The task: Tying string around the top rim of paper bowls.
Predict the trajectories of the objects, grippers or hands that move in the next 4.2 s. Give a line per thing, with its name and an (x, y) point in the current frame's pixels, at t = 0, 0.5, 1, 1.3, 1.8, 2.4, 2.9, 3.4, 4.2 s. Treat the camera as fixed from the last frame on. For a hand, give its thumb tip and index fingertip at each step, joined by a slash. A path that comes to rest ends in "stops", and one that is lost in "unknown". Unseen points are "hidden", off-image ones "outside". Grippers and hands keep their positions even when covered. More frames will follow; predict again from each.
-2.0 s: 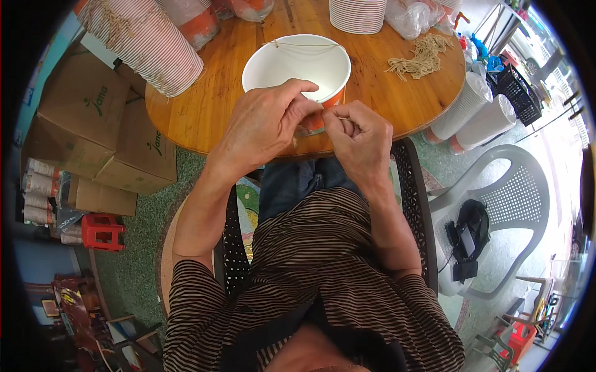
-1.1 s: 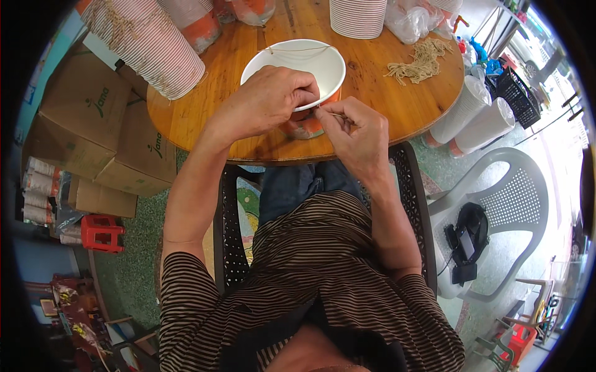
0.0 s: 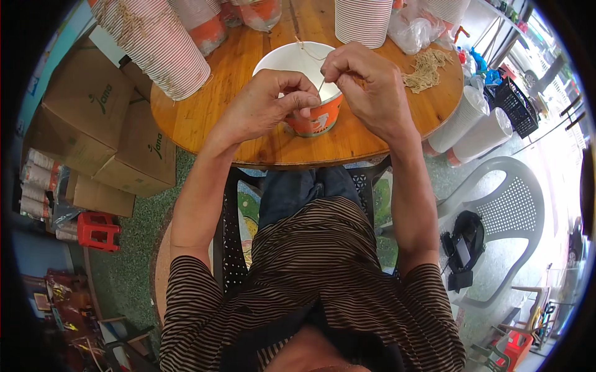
left hand: (314, 97)/(312, 103) (307, 86)/(309, 94) (311, 93)/(312, 98) (306, 97)/(305, 91) (316, 117)/(326, 91) (308, 101)/(314, 95) (303, 103)/(307, 102) (302, 103)/(301, 98) (305, 100)/(305, 103)
right hand: (341, 74)/(338, 70) (319, 104)/(319, 88) (321, 103)/(323, 96) (330, 111)/(331, 109) (327, 113)/(325, 112) (328, 110)/(325, 101) (314, 113)/(317, 108) (318, 118)/(318, 109) (320, 112)/(316, 104)

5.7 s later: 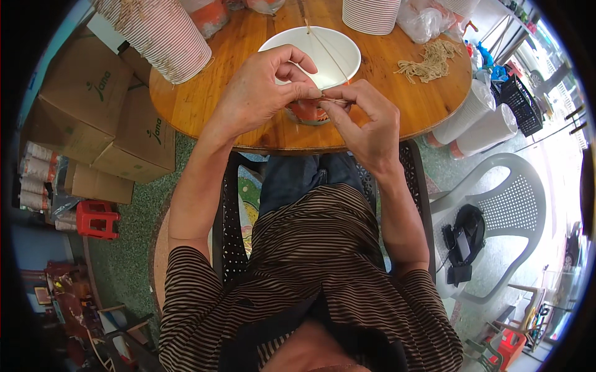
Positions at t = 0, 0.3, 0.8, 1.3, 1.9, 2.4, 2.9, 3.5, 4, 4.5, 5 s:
orange paper bowl: (312, 71) (310, 70) (306, 70) (309, 71) (312, 74) (308, 70) (318, 69) (313, 68) (314, 66) (275, 70) (248, 45)
piece of twine: (339, 69) (338, 70) (338, 70) (343, 70) (346, 68) (344, 67) (361, 58) (362, 74) (339, 95) (290, 58) hidden
left hand: (316, 86)/(313, 74) (315, 87)/(312, 74) (311, 96)/(317, 76) (308, 93)/(316, 74) (299, 93)/(313, 76) (327, 93)/(329, 82) (312, 95)/(311, 89) (291, 85)/(303, 63) (303, 87)/(306, 81) (238, 44)/(246, 37) (193, 56)/(198, 51)
right hand: (326, 107)/(328, 95) (331, 102)/(330, 94) (332, 99)/(333, 95) (338, 99)/(341, 95) (345, 94)/(348, 93) (348, 90)/(349, 88) (359, 87)/(361, 81) (347, 110)/(348, 103) (359, 102)/(355, 96) (326, 112)/(330, 74) (302, 27)/(307, 34)

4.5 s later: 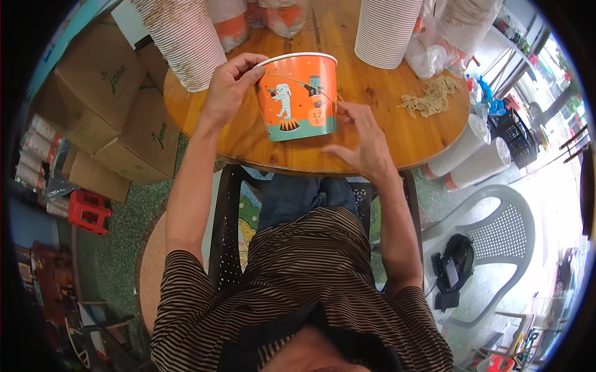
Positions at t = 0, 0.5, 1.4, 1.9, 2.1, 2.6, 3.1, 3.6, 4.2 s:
orange paper bowl: (298, 96) (283, 68) (273, 56) (273, 40) (271, 36) (258, 36) (269, 40) (263, 38) (263, 38)
piece of twine: (307, 85) hidden hidden hidden hidden hidden (290, 52) (297, 47) hidden
left hand: (263, 64)/(271, 59) (216, 67)/(221, 63) (265, 87)/(257, 68) (275, 57)/(274, 38) (276, 57)/(276, 38) (258, 59)/(257, 40) (251, 60)/(248, 42) (262, 65)/(258, 46) (328, 33)/(332, 15)
right hand: (335, 138)/(342, 104) (322, 57)/(324, 63) (285, 31)/(295, 43) (287, 24)/(292, 38) (283, 21)/(292, 35) (277, 26)/(281, 39) (297, 42)/(297, 42) (322, 39)/(324, 28) unknown

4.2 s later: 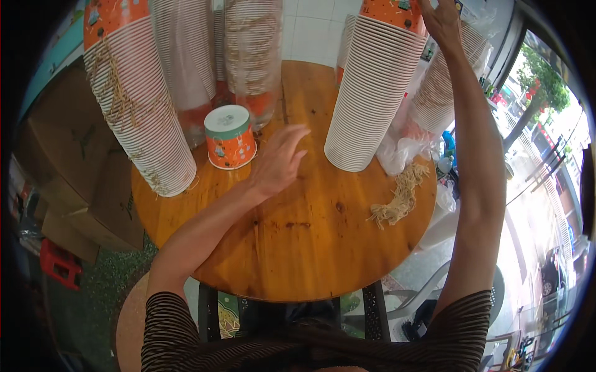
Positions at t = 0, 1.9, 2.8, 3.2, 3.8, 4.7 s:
left hand: (302, 151)/(308, 129) (413, 97)/(380, 34) (318, 279)/(329, 271) (336, 308)/(346, 303) (364, 264)/(366, 252) (381, 195)/(377, 195)
right hand: outside (518, 51)/(507, 40) (375, 213)/(371, 205) (376, 206)/(375, 203) (393, 199)/(390, 197) (381, 201)/(377, 199)

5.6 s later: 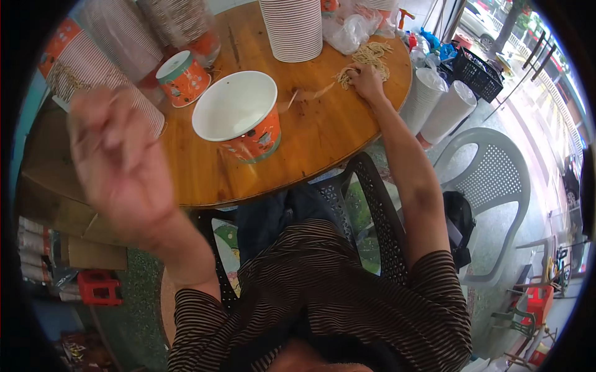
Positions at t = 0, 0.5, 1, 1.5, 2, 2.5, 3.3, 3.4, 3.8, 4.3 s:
orange paper bowl: (238, 115) (238, 115) (238, 115) (238, 115) (240, 119) (236, 133) (236, 135) (236, 135) (236, 136) (241, 133)
piece of twine: (303, 97) (283, 200) (284, 208) (287, 209) (284, 203) (286, 202) (285, 199) stops
left hand: (95, 123)/(90, 110) (269, 163)/(270, 155) (252, 158)/(255, 149) (268, 168)/(263, 157) (239, 143)/(237, 131) (252, 161)/(249, 142) (254, 164)/(252, 141) (255, 165)/(254, 143) (246, 145)/(254, 132) (255, 140)/(262, 143)
right hand: (350, 69)/(348, 67) (297, 145)/(289, 138) (273, 174)/(270, 178) (277, 172)/(272, 177) (277, 154)/(276, 159) (275, 154)/(273, 161) (273, 153)/(270, 158) (272, 153)/(269, 157) (272, 151)/(272, 156) (272, 150)/(276, 156)

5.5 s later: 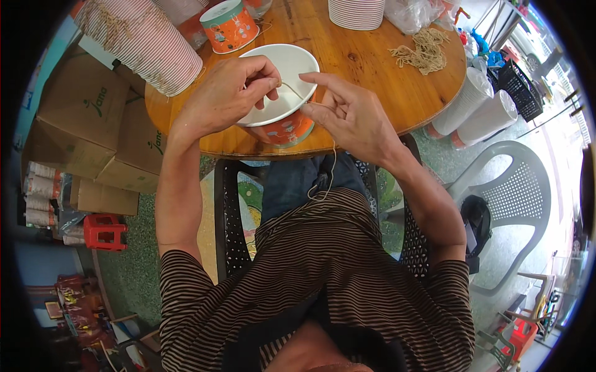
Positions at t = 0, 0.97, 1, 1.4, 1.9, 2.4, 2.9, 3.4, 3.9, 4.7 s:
orange paper bowl: (279, 96) (285, 92) (285, 92) (273, 90) (281, 88) (279, 94) (275, 95) (279, 93) (291, 93) (292, 92)
piece of twine: (333, 153) (325, 148) (324, 148) (344, 119) (344, 84) (342, 86) (327, 105) (337, 131) (333, 138) (345, 141)
left hand: (277, 82)/(275, 87) (308, 73)/(311, 72) (308, 70)/(312, 70) (328, 82)/(322, 87) (334, 84)/(324, 95) (331, 85)/(327, 90) (324, 107)/(335, 85) (316, 102)/(320, 98) (320, 105)/(319, 102) (313, 101)/(313, 98)
right hand: (308, 108)/(308, 79) (317, 97)/(313, 82) (321, 97)/(317, 78) (365, 95)/(355, 79) (355, 103)/(342, 94) (337, 106)/(335, 102) (335, 112)/(329, 111) (341, 100)/(330, 92) (324, 108)/(320, 91) (326, 109)/(323, 104)

